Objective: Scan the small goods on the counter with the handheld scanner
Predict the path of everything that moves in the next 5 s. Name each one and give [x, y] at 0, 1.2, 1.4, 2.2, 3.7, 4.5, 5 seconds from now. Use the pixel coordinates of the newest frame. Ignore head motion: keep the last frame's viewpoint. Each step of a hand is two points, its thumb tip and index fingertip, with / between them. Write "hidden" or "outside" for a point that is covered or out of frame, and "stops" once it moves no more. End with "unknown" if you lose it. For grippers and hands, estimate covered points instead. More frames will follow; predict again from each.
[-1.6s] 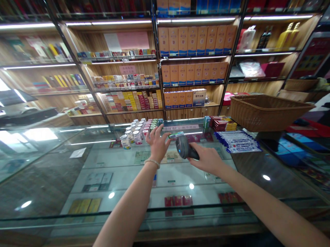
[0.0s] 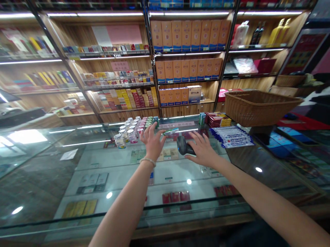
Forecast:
green mint tin with blue cap: [171, 132] [179, 130] [180, 132] [180, 129] [159, 127] [156, 126] [156, 126]
left hand: [165, 136]/[165, 133] [176, 138]/[172, 127] [177, 140]/[174, 133] [181, 138]/[175, 139] [158, 136]/[153, 129] [160, 140]/[157, 131] [161, 141]/[158, 131]
right hand: [186, 155]/[188, 145] [182, 130]/[182, 124] [184, 133]/[182, 125] [185, 126]/[183, 122] [159, 124]/[160, 123] [157, 125]/[158, 124] [160, 127]/[157, 121]

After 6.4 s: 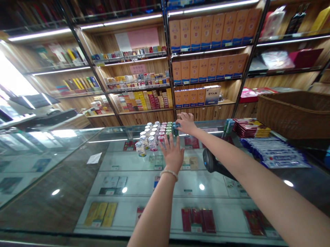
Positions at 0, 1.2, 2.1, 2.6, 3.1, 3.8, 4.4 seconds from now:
left hand: [183, 149]/[178, 137] [189, 146]/[188, 135] [187, 144]/[185, 134] [186, 144]/[185, 135] [188, 145]/[187, 135] stops
right hand: [177, 127]/[176, 124] [222, 132]/[219, 122] [239, 127]/[238, 120] [233, 118]/[233, 110] [232, 125]/[231, 114] [235, 123]/[231, 119] [231, 122]/[229, 121]

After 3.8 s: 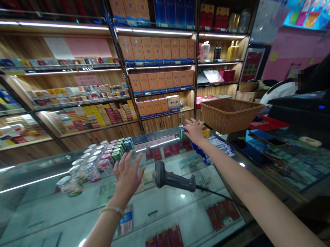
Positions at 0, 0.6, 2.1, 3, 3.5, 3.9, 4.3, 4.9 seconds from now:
green mint tin with blue cap: [181, 132] [181, 133] [154, 149] [147, 155] [148, 157] stops
left hand: [141, 166]/[140, 155] [141, 167]/[140, 156] [141, 168]/[140, 156] [144, 166]/[142, 163] stops
right hand: [185, 132]/[183, 129] [183, 132]/[181, 130] [157, 143]/[158, 140] [153, 149]/[153, 146] [158, 152]/[155, 149] [157, 151]/[153, 148] [160, 168]/[164, 149] [163, 194]/[169, 169]

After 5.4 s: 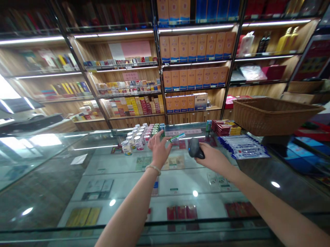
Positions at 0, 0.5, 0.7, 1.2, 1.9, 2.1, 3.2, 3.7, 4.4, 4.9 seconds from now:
gray handheld barcode scanner: [199, 151] [197, 153] [193, 157] [193, 156] [192, 157] [193, 156] [194, 157] [194, 157] [197, 161] [197, 161]
right hand: [197, 158]/[195, 148] [192, 162]/[189, 153] [188, 168]/[186, 156] [189, 167]/[188, 158] [191, 166]/[191, 154] [195, 163]/[193, 153] [195, 164]/[195, 156] [190, 166]/[194, 153] [185, 131]/[187, 138] [183, 132]/[183, 137]

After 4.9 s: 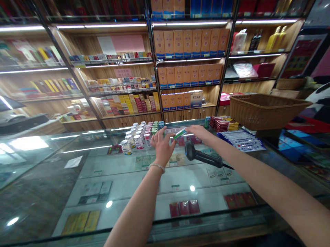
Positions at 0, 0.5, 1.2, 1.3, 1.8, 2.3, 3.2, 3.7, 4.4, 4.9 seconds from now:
green mint tin with blue cap: [179, 134] [177, 132] [175, 136] [174, 136] [170, 137] [165, 134] [163, 134] [163, 134] [161, 132] [161, 127]
left hand: [174, 140]/[174, 136] [175, 140]/[174, 135] [173, 140]/[173, 139] [173, 141]/[172, 141] [168, 143]/[160, 131] [167, 145]/[158, 133] [167, 145]/[158, 134] [167, 146]/[158, 134] [168, 146]/[159, 134] [168, 144]/[161, 132]
right hand: [185, 128]/[184, 134] [181, 131]/[180, 127] [176, 133]/[176, 131] [176, 134]/[175, 132] [170, 134]/[170, 132] [165, 132]/[165, 131] [167, 135]/[161, 128] [166, 135]/[163, 129] [164, 133]/[161, 127] [170, 128]/[166, 120]

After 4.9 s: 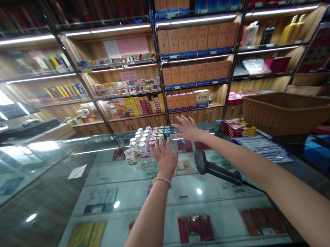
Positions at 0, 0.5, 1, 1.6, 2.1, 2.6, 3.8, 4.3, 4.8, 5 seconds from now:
green mint tin with blue cap: [218, 126] [218, 126] [218, 126] [218, 126] [218, 126] [217, 124] [206, 131] [203, 133] [198, 137] [197, 140]
left hand: [175, 151]/[168, 139] [182, 150]/[179, 138] [184, 149]/[183, 139] [184, 147]/[183, 139] [182, 147]/[182, 139] [182, 147]/[181, 139] [184, 148]/[183, 139] [184, 148]/[183, 141] [189, 149]/[188, 142] [190, 149]/[189, 142]
right hand: [177, 134]/[173, 125] [204, 138]/[199, 129] [219, 134]/[216, 126] [224, 125]/[223, 117] [218, 123]/[217, 116] [219, 121]/[217, 118] [210, 127]/[210, 127] [209, 129]/[209, 130] [206, 131]/[202, 135] [203, 133]/[200, 136]

